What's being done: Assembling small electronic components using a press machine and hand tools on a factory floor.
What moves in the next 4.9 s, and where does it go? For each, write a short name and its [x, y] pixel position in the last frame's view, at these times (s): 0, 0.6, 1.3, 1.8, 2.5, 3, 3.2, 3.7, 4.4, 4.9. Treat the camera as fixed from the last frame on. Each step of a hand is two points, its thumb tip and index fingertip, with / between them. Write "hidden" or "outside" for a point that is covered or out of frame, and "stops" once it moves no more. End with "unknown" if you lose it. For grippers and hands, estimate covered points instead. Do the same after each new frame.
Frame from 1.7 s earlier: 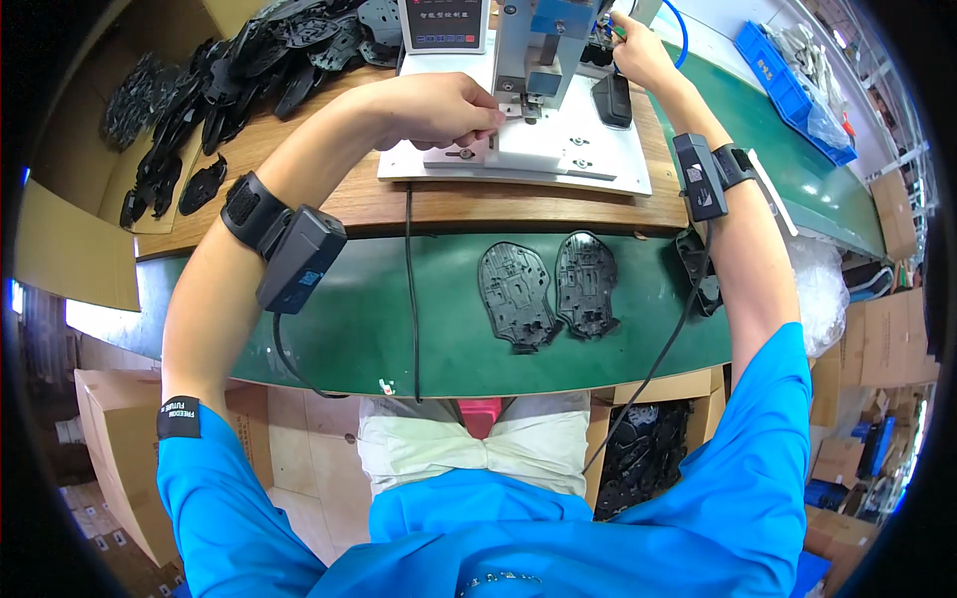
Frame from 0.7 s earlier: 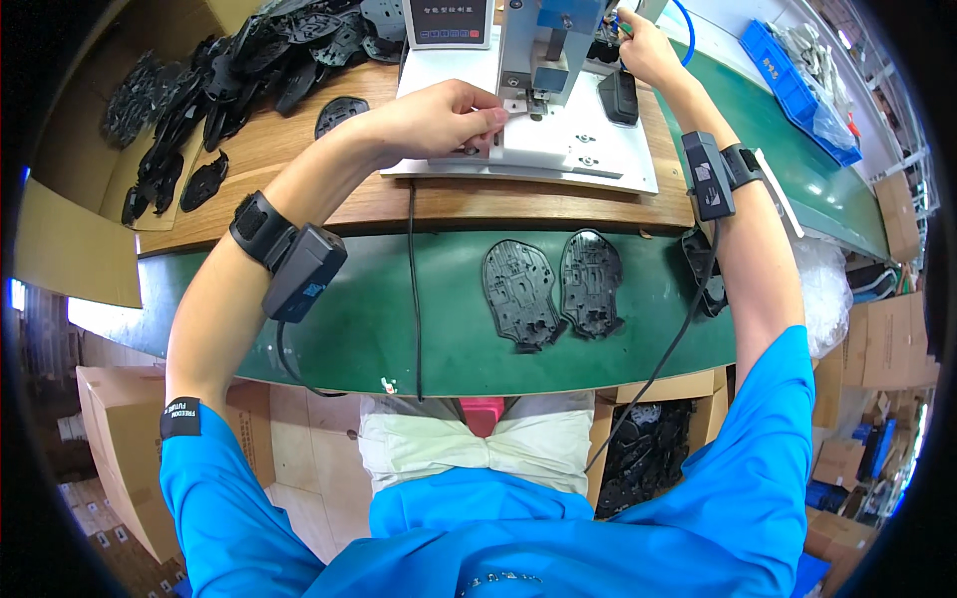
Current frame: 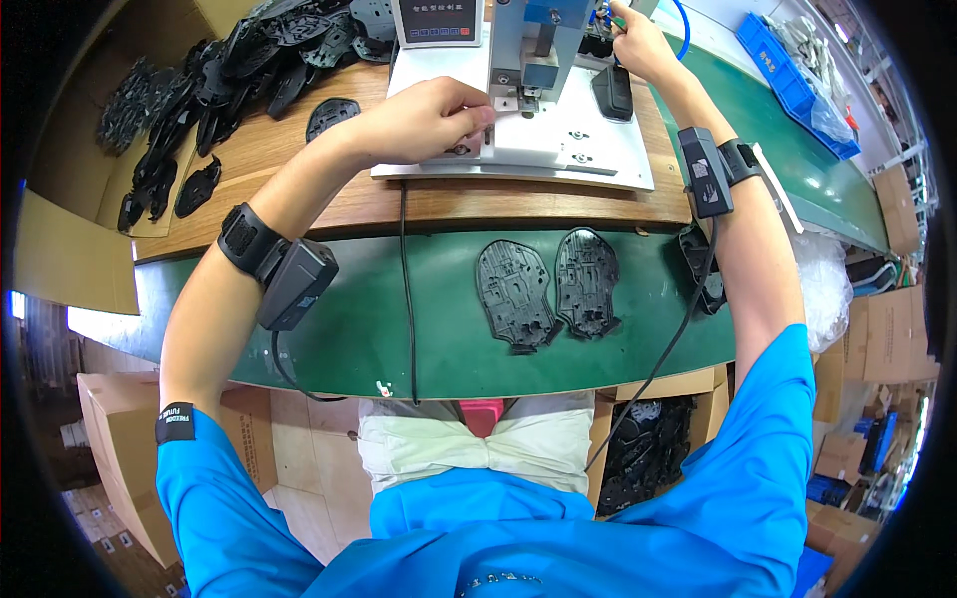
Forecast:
small knife with taped handle: hidden hidden hidden hidden hidden [519, 175] [519, 180] [648, 274] hidden hidden
left hand: [495, 114]/[471, 135] [493, 118]/[480, 131] [472, 108]/[459, 112] [496, 104]/[488, 99] [478, 115]/[465, 112] [504, 173]/[486, 165] [503, 184]/[491, 174] [616, 252]/[639, 219] [617, 26]/[590, 21] [597, 13]/[585, 17]
right hand: [618, 21]/[604, 7] [618, 24]/[602, 2] [616, 32]/[602, 2] [621, 31]/outside [616, 31]/[603, 2] [619, 38]/[603, 7] [615, 36]/[600, 9] [611, 37]/[593, 14] [587, 32]/[583, 21] [582, 20]/[580, 21]

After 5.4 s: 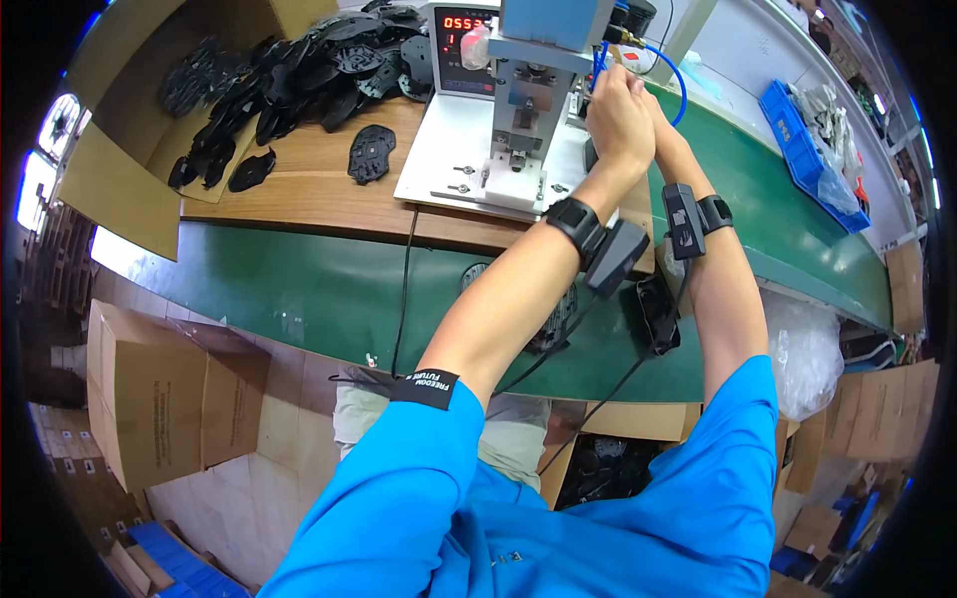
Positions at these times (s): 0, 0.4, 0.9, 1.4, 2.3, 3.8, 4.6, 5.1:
L-shaped hex key: hidden hidden hidden hidden hidden [470, 170] [407, 304] [398, 438]
small knife with taped handle: hidden hidden hidden hidden hidden [415, 180] [321, 328] [298, 423]
small silver metal piece: hidden hidden hidden hidden hidden [510, 156] [460, 295] [455, 450]
left hand: [633, 79]/[628, 86] [612, 79]/[612, 89] [652, 82]/[637, 91] [624, 63]/[615, 67] [635, 168]/[623, 149] [446, 172]/[435, 202] [357, 303]/[361, 327] [347, 425]/[357, 406]
right hand: [608, 91]/[607, 93] [599, 88]/[605, 82] [625, 87]/[632, 85] [593, 99]/[599, 83] [613, 107]/[605, 85] [620, 113]/[608, 82] [635, 117]/[625, 87] [455, 482]/[438, 426]

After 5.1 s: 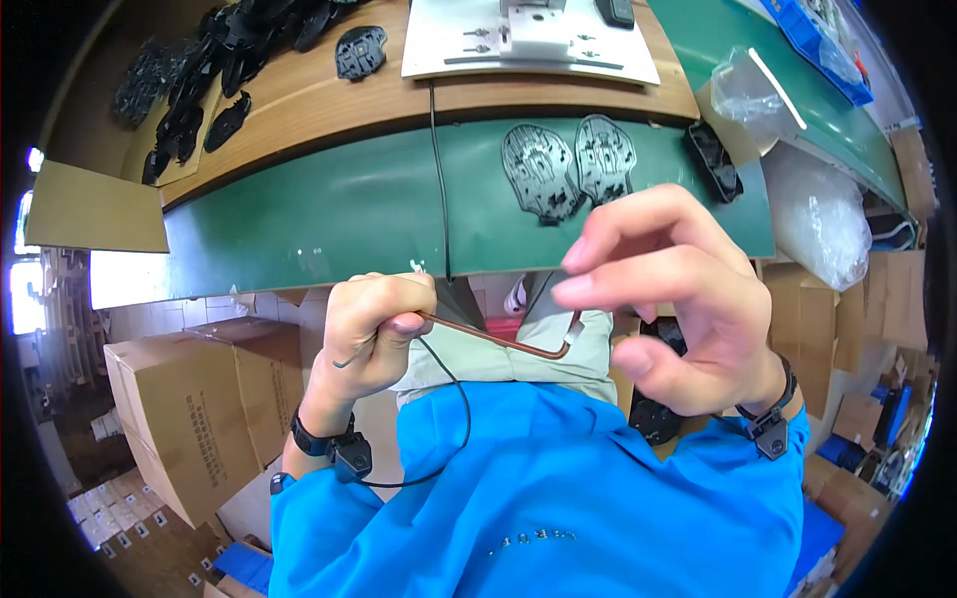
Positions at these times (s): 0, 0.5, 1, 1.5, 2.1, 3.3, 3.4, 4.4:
L-shaped hex key: [493, 338] [480, 415] [469, 377] [379, 297] [517, 287] [534, 308] [534, 308] [483, 261]
small knife with taped handle: [350, 359] [363, 430] [346, 390] [334, 356] [454, 377] [466, 368] [466, 368] [467, 348]
small silver metal piece: [574, 332] [542, 428] [519, 388] [542, 326] [516, 348] [506, 345] [507, 344] [521, 328]
left hand: [423, 335]/[424, 313] [418, 415]/[425, 383] [424, 390]/[425, 387] [356, 323]/[378, 358] [472, 322]/[481, 348] [500, 347]/[495, 359] [500, 346]/[495, 359] [459, 296]/[477, 329]
right hand: [624, 361]/[575, 284] [536, 445]/[533, 418] [527, 392]/[517, 381] [554, 328]/[533, 329] [524, 348]/[517, 348] [519, 335]/[513, 359] [519, 334]/[513, 359] [529, 330]/[518, 331]

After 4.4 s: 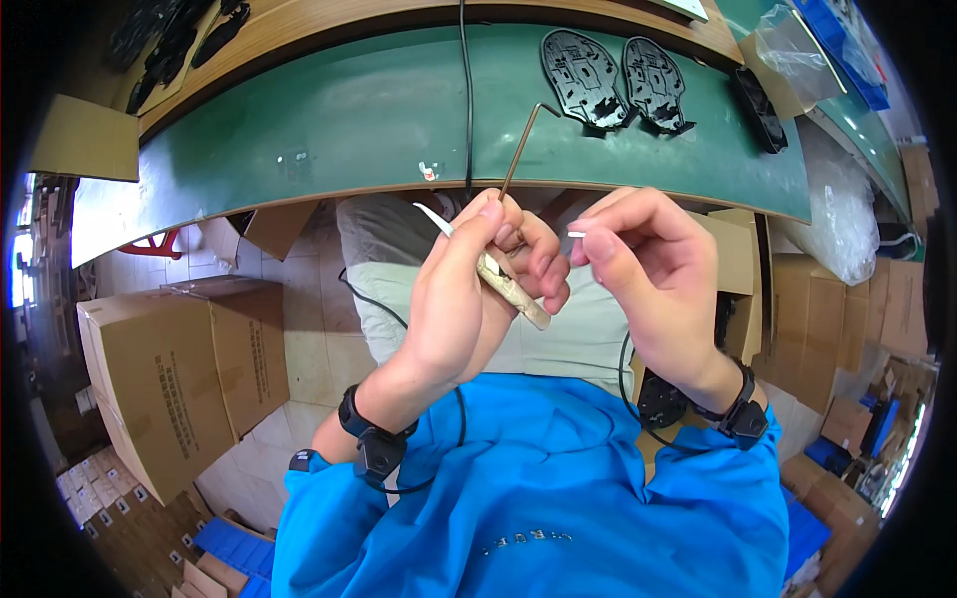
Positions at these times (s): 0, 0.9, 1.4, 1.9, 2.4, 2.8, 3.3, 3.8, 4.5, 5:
black plastic mouse base: [655, 85] [655, 85] [655, 85] [655, 85] [655, 85] [655, 85] [655, 85] [651, 88] [687, 152] outside
L-shaped hex key: [522, 149] [523, 160] [551, 163] [547, 163] [549, 205] [547, 210] [517, 7] outside outside outside
small knife with taped handle: [490, 271] [491, 277] [498, 285] [494, 282] [477, 292] [454, 264] hidden hidden outside outside
small silver metal piece: [576, 235] [518, 258] [530, 234] [543, 210] [555, 185] [577, 176] hidden hidden hidden hidden
left hand: [485, 196]/[506, 244] [489, 206]/[511, 246] [502, 213]/[544, 247] [504, 208]/[548, 237] [508, 245]/[511, 291] [516, 242]/[526, 287] outside outside outside outside
right hand: [590, 236]/[570, 242] [567, 259]/[560, 241] [550, 275]/[544, 254] [564, 257]/[567, 239] [578, 205]/[578, 177] [595, 172]/[603, 152] [590, 89]/[590, 64] [680, 149]/[675, 130] [696, 222]/[687, 177] outside

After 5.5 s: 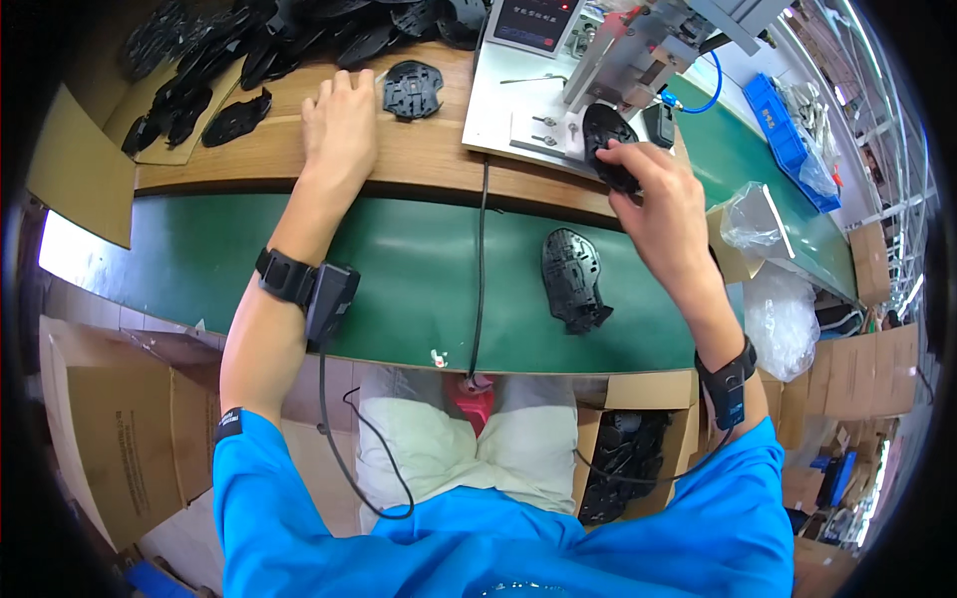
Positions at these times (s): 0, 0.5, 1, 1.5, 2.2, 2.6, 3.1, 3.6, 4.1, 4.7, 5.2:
black plastic mouse base: [610, 145] [610, 151] [600, 130] [614, 141] [617, 143] [615, 144] [619, 143] [619, 144] [620, 147] [655, 196] [650, 310]
black plastic mouse base: [411, 90] [411, 90] [411, 90] [411, 90] [411, 90] [411, 90] [411, 90] [411, 90] [426, 91] [417, 116] [426, 119]
small knife with taped handle: [380, 79] [381, 85] [381, 90] [382, 96] [372, 103] [372, 102] [375, 99] [356, 113] [335, 130] stops
left hand: [352, 111]/[359, 83] [381, 80]/[376, 71] [380, 81]/[373, 67] [374, 104]/[374, 87] [368, 109]/[368, 93] [367, 108]/[367, 92] [372, 103]/[375, 78] [370, 99]/[378, 77] [438, 144]/[436, 109] [440, 142]/[430, 126] [448, 143]/[440, 125]
right hand: [623, 191]/[612, 157] [622, 166]/[618, 133] [605, 161]/[605, 133] [616, 185]/[613, 156] [611, 187]/[610, 156] [611, 188]/[610, 156] [611, 184]/[611, 157] [611, 184]/[611, 157] [615, 184]/[614, 157] [653, 220]/[656, 191] [566, 368]/[600, 293]

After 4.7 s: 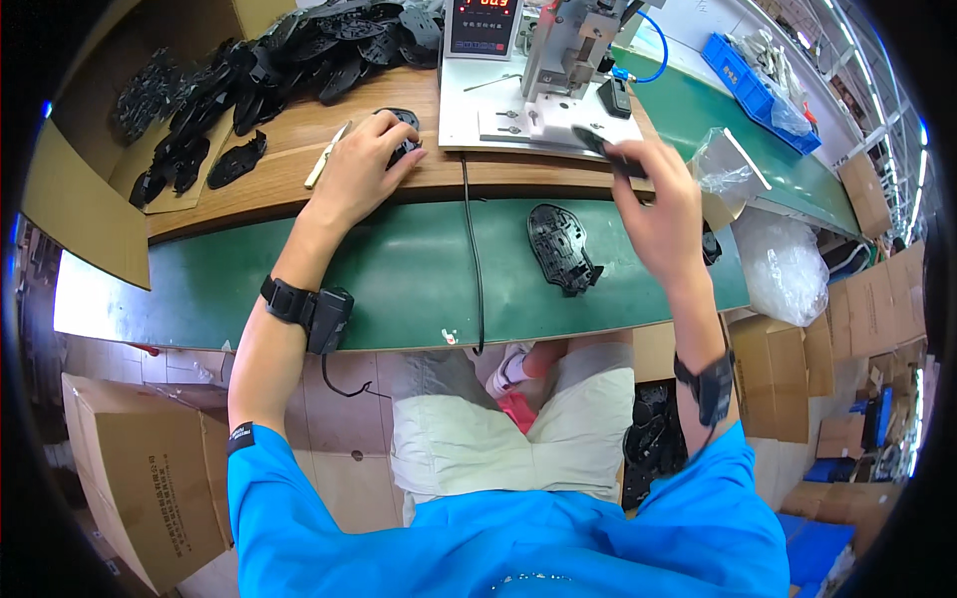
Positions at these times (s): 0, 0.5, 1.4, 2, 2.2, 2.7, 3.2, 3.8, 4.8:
black plastic mouse base: [606, 151] [625, 252] stops
black plastic mouse base: [562, 248] [562, 248] [571, 118] stops
right hand: [621, 182]/[617, 155] [572, 337]/[588, 258] [596, 156]/[578, 128] [589, 159]/[571, 133] stops

